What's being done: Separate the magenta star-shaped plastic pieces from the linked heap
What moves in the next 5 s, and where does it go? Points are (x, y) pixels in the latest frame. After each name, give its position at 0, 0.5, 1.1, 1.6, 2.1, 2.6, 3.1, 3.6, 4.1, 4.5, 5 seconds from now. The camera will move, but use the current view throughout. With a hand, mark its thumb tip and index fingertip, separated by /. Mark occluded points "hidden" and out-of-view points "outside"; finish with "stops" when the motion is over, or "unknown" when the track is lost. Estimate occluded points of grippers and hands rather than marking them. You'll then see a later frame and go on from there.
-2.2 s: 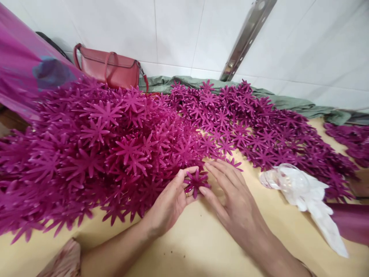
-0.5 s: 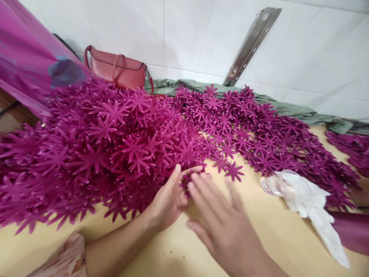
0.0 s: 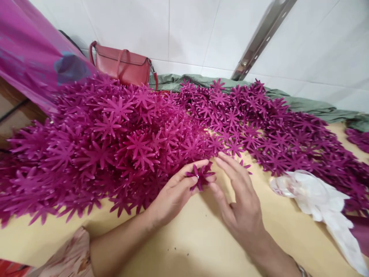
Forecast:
magenta star-shaped plastic piece: (200, 176) (209, 179) (213, 180) (210, 186) (214, 189) (214, 187) (211, 184) (214, 186) (206, 175) (211, 185) (210, 177)
left hand: (200, 175)/(207, 161) (209, 178)/(209, 176) (211, 178)/(209, 181) (212, 185)/(209, 186) (212, 185)/(211, 186) (213, 186)/(213, 185) (209, 180)/(210, 180) (213, 184)/(211, 182) (203, 175)/(200, 172) (210, 182)/(206, 178) (208, 181)/(203, 172)
right hand: (210, 185)/(212, 162) (212, 180)/(210, 179) (215, 180)/(216, 172) (217, 185)/(212, 181) (216, 187)/(215, 183) (219, 185)/(215, 184) (215, 178)/(214, 167) (218, 181)/(218, 181) (212, 180)/(212, 172) (216, 179)/(210, 181) (218, 179)/(215, 174)

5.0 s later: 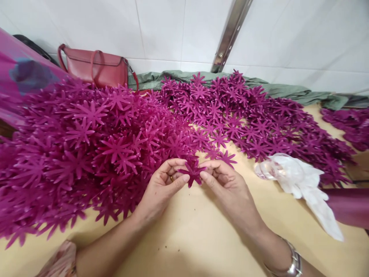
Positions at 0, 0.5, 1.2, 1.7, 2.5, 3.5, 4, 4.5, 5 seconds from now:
magenta star-shaped plastic piece: (193, 172) (196, 178) (194, 172) (200, 177) (203, 179) (194, 174) stops
left hand: (191, 176)/(186, 167) (195, 179)/(193, 174) (190, 175)/(187, 171) (193, 176)/(196, 175) (195, 179)/(196, 177) (190, 171)/(193, 175) (194, 178)/(195, 173) (196, 180)/(198, 177) (195, 179)/(198, 179)
right hand: (201, 173)/(198, 169) (200, 174)/(197, 166) (202, 173)/(200, 161) (204, 170)/(202, 170) (209, 167)/(210, 178) (190, 188)/(193, 176) (199, 177)/(198, 169) (201, 179)/(198, 176) (197, 179)/(196, 177)

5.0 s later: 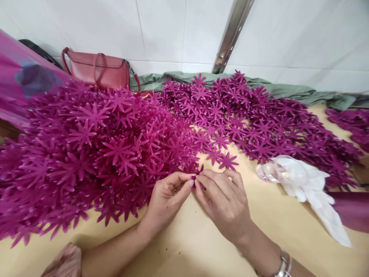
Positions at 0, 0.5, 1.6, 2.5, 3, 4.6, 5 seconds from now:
magenta star-shaped plastic piece: (195, 178) (197, 177) (195, 176) (195, 178) (194, 183) (191, 173) (190, 165)
left hand: (195, 181)/(198, 180) (194, 182)/(201, 175) (195, 178)/(194, 174) (196, 180)/(194, 179) (193, 179)/(191, 184) (185, 172)/(181, 176) (183, 168)/(181, 173)

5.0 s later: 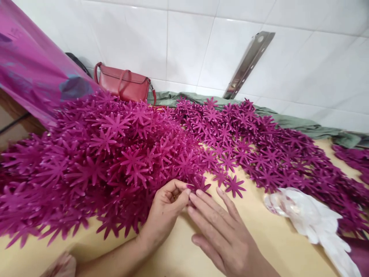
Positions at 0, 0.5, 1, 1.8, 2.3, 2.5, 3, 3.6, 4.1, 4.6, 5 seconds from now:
magenta star-shaped plastic piece: (199, 185) (202, 195) (216, 195) (195, 197) (201, 201) (200, 200) (200, 195) (210, 197) (207, 202) stops
left hand: (193, 188)/(189, 192) (196, 191)/(193, 196) (203, 199)/(206, 188) (199, 192)/(209, 198) (198, 193)/(210, 201) (201, 196)/(211, 198) (195, 190)/(210, 193) (199, 193)/(202, 196) (203, 203)/(205, 207) (204, 207)/(208, 212) (203, 208)/(206, 212)
right hand: (201, 230)/(191, 210) (215, 207)/(214, 181) (225, 197)/(226, 191) (200, 219)/(196, 195) (202, 225)/(209, 191) (199, 234)/(201, 196) (210, 205)/(220, 179) (221, 206)/(217, 208) (209, 207)/(209, 200) (210, 208)/(209, 206) (210, 207)/(207, 208)

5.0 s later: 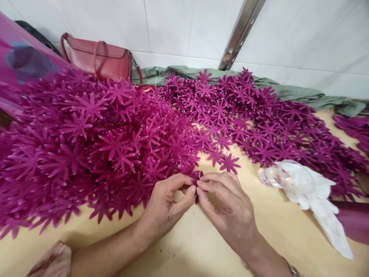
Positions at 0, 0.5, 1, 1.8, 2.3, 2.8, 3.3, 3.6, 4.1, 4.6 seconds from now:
magenta star-shaped plastic piece: (197, 182) (195, 184) (197, 184) (201, 185) (197, 180) (187, 180) (191, 176) (193, 179) (194, 181) (195, 181)
magenta star-shaped plastic piece: hidden hidden hidden hidden (238, 170) (224, 162) (211, 179) (204, 184) (208, 187) hidden
left hand: (195, 187)/(198, 191) (191, 189)/(194, 194) (192, 184)/(193, 189) (196, 184)/(200, 187) (191, 178)/(187, 187) (179, 171)/(171, 175) (199, 190)/(201, 171) (199, 189)/(203, 183) (196, 183)/(198, 179) (193, 176)/(188, 195)
right hand: (201, 186)/(198, 187) (201, 186)/(198, 190) (204, 181)/(202, 184) (205, 185)/(202, 180) (241, 165)/(241, 163) (232, 164)/(227, 152) (212, 176)/(210, 176) (201, 183)/(205, 191) (205, 179)/(212, 189) (190, 203)/(198, 184)

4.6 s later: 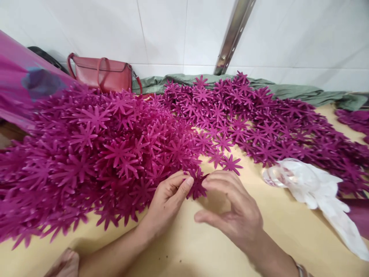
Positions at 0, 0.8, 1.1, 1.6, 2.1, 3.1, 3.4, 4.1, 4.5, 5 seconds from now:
magenta star-shaped plastic piece: (197, 183) (198, 186) (197, 185) (198, 190) (198, 189) (195, 177) (199, 185) (189, 187) (194, 185) (185, 175)
magenta star-shaped plastic piece: hidden hidden hidden hidden hidden (221, 163) (225, 168) (212, 187) (229, 169) (223, 173)
left hand: (194, 178)/(190, 198) (199, 187)/(203, 191) (197, 185)/(200, 194) (200, 187)/(198, 197) (200, 186)/(198, 196) (192, 178)/(194, 183) (198, 186)/(198, 191) (198, 185)/(200, 186) (191, 178)/(191, 185) (194, 178)/(192, 170)
right hand: (192, 205)/(199, 186) (206, 184)/(199, 184) (205, 184)/(199, 182) (204, 184)/(201, 186) (202, 187)/(203, 190) (240, 155)/(224, 156) (222, 167)/(224, 167) (200, 186)/(209, 189) (231, 161)/(227, 158) (216, 170)/(219, 173)

